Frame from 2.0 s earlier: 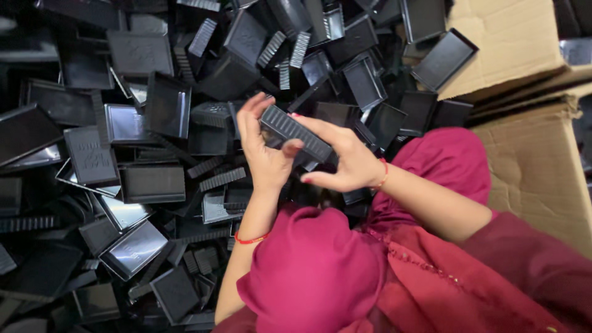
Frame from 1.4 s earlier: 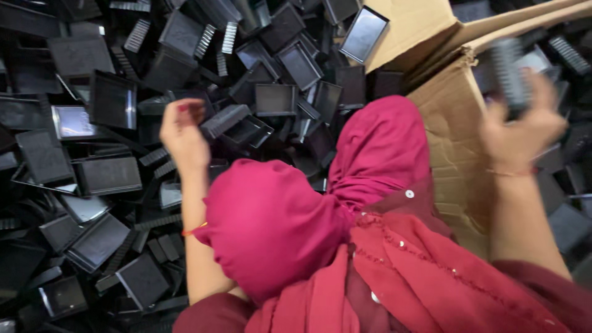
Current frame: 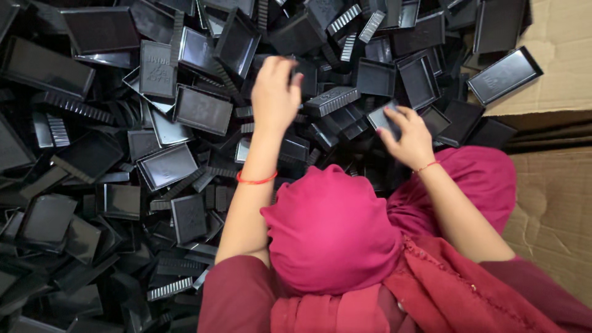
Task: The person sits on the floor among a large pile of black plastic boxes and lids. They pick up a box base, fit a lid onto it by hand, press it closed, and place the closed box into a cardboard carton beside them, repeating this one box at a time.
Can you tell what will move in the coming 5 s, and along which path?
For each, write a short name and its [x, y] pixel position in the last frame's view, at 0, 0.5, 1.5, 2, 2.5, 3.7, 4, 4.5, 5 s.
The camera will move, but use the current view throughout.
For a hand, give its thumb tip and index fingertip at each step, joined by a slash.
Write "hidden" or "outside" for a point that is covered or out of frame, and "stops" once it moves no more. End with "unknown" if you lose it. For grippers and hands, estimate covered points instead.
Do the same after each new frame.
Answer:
black ribbed lid: [385, 120] [377, 145] [379, 107] [454, 145] hidden hidden hidden hidden hidden
black box base: hidden [295, 53] [370, 112] [451, 149] hidden hidden hidden hidden hidden
black box base: hidden hidden hidden hidden hidden [198, 72] [253, 70] [376, 67] [373, 83]
left hand: [299, 80]/[296, 65] [304, 92]/[307, 57] [375, 119]/[357, 65] [380, 82]/[366, 91] [340, 76]/[335, 81] [217, 85]/[183, 44] [236, 81]/[237, 13] [365, 77]/[369, 8] [368, 83]/[365, 30]
right hand: [379, 131]/[386, 110] [372, 159]/[369, 131] [378, 144]/[381, 86] [449, 154]/[470, 135] outside [354, 155]/[364, 129] [376, 166]/[386, 137] [383, 170]/[379, 127] [385, 131]/[375, 93]

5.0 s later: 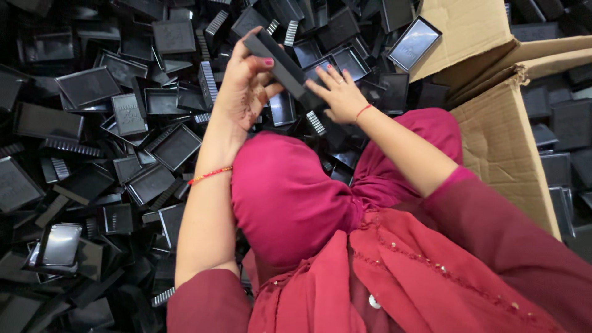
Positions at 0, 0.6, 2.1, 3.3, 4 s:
black box base: [278, 65] [293, 67] hidden hidden hidden
black ribbed lid: [319, 93] [304, 67] hidden hidden hidden
black ribbed lid: hidden hidden hidden [256, 101] [303, 89]
left hand: [266, 63]/[260, 28] [290, 72]/[276, 36] [267, 84]/[264, 67] [187, 94]/[177, 84] [121, 128]/[100, 111]
right hand: [326, 111]/[303, 79] [308, 64]/[298, 40] [508, 98]/[524, 85] [267, 101]/[262, 91] [302, 109]/[306, 80]

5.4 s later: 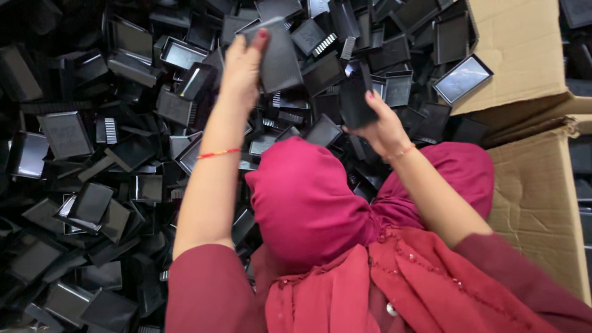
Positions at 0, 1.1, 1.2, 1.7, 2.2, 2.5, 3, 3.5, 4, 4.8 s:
black ribbed lid: [357, 96] [348, 74] [348, 74] [368, 104] hidden hidden hidden hidden hidden hidden
black box base: [275, 56] [341, 77] [341, 78] [360, 106] hidden hidden hidden hidden hidden hidden
black ribbed lid: hidden hidden hidden hidden hidden hidden [358, 145] [376, 50] [378, 70] [369, 74]
black box base: hidden hidden hidden hidden [321, 137] [321, 137] [320, 114] [361, 61] [371, 82] [365, 81]
left hand: [263, 31]/[268, 33] [339, 64]/[330, 44] [339, 67]/[327, 46] [339, 72]/[336, 66] [269, 54]/[293, 66] [312, 100]/[304, 92] [317, 128]/[308, 85] [349, 56]/[349, 12] [364, 74]/[354, 31] [360, 64]/[344, 42]
right hand: [370, 95]/[357, 87] [347, 96]/[355, 54] [348, 98]/[353, 57] [373, 125]/[383, 94] [573, 174]/outside [352, 157]/[349, 136] [369, 162]/[361, 138] [373, 92]/[390, 49] [398, 102]/[394, 66] [369, 118]/[387, 72]

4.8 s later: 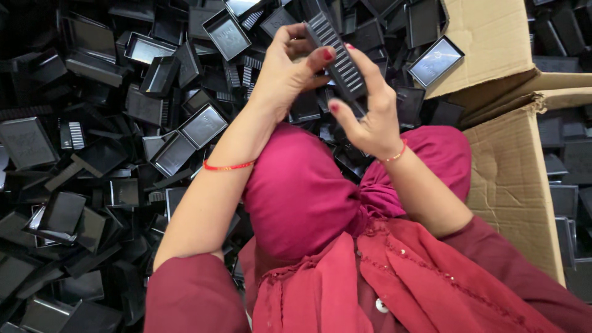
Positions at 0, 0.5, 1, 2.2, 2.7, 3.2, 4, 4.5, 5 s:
black ribbed lid: [337, 57] [370, 91] hidden hidden hidden hidden hidden hidden hidden
black box base: [330, 63] [366, 96] hidden hidden hidden hidden hidden hidden hidden
black ribbed lid: hidden hidden [380, 133] [344, 91] [336, 85] [334, 94] [337, 100] [343, 104] [333, 27]
black box base: hidden hidden hidden hidden hidden hidden [219, 132] [211, 131] [303, 70]
left hand: [327, 48]/[312, 26] [326, 45]/[324, 50] [245, 44]/[283, 59] [176, 110]/[159, 105] [180, 99]/[171, 103] [242, 108]/[207, 97] [225, 141]/[196, 127] [215, 132]/[193, 122] [283, 65]/[288, 40]
right hand: [339, 102]/[354, 53] [386, 123]/[404, 85] unknown

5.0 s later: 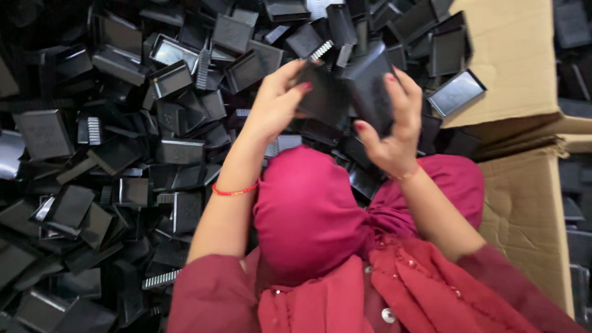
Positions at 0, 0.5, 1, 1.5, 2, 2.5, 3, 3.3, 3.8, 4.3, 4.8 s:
black ribbed lid: [372, 88] [429, 103] [405, 117] [447, 177] hidden hidden hidden hidden hidden hidden hidden
black box base: [322, 94] [344, 97] [354, 107] [379, 139] hidden hidden hidden hidden hidden hidden hidden
black ribbed lid: hidden hidden hidden hidden hidden [376, 142] [396, 137] [387, 144] [380, 141] [416, 73] [417, 101]
black box base: [314, 82] [314, 82] [314, 82] [314, 82] [314, 82] [314, 82] [314, 82] [314, 82] [321, 90] [388, 74] [398, 105]
left hand: [303, 88]/[311, 64] [347, 121]/[345, 53] [349, 103]/[340, 68] [373, 127]/[352, 96] [344, 139]/[342, 121] [296, 118]/[294, 109] [257, 129]/[255, 129] [296, 105]/[294, 97] [318, 94]/[321, 81] [386, 78]/[391, 20] [393, 112]/[390, 47]
right hand: [364, 122]/[388, 82] [380, 118]/[385, 76] [372, 134]/[375, 90] [389, 162]/[399, 137] outside [385, 166]/[386, 141] [391, 156]/[379, 147] [386, 164]/[376, 146] [397, 143]/[373, 136] [398, 110]/[432, 63] [425, 132]/[429, 77]

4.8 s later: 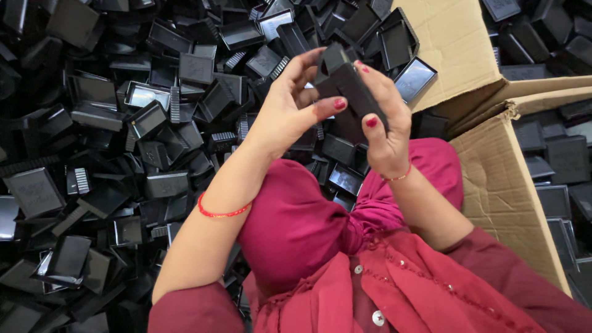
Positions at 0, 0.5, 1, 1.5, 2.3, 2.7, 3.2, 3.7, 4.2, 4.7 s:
black ribbed lid: [356, 91] [339, 111] [469, 111] hidden hidden hidden hidden hidden hidden hidden
black box base: [340, 97] [333, 121] [462, 115] hidden hidden hidden hidden hidden hidden hidden
black ribbed lid: hidden hidden hidden hidden [337, 112] [340, 133] [329, 115] [331, 114] [326, 114] [342, 82]
black box base: hidden hidden hidden hidden hidden hidden hidden hidden [185, 129] [280, 76]
black tray with yellow speck: [148, 120] [148, 120] [148, 120] [148, 120] [148, 120] [151, 117] [196, 108] [204, 113] hidden hidden
left hand: [338, 104]/[326, 49] [345, 105]/[312, 78] [290, 86]/[304, 74] [177, 93]/[231, 80] [164, 170]/[164, 172] [165, 111]/[137, 113] [169, 103]/[156, 92] [137, 144]/[102, 114] [208, 123]/[171, 116] [271, 59]/[281, 59]
right hand: [365, 115]/[361, 68] [341, 145]/[338, 113] [466, 140]/[484, 116] unknown

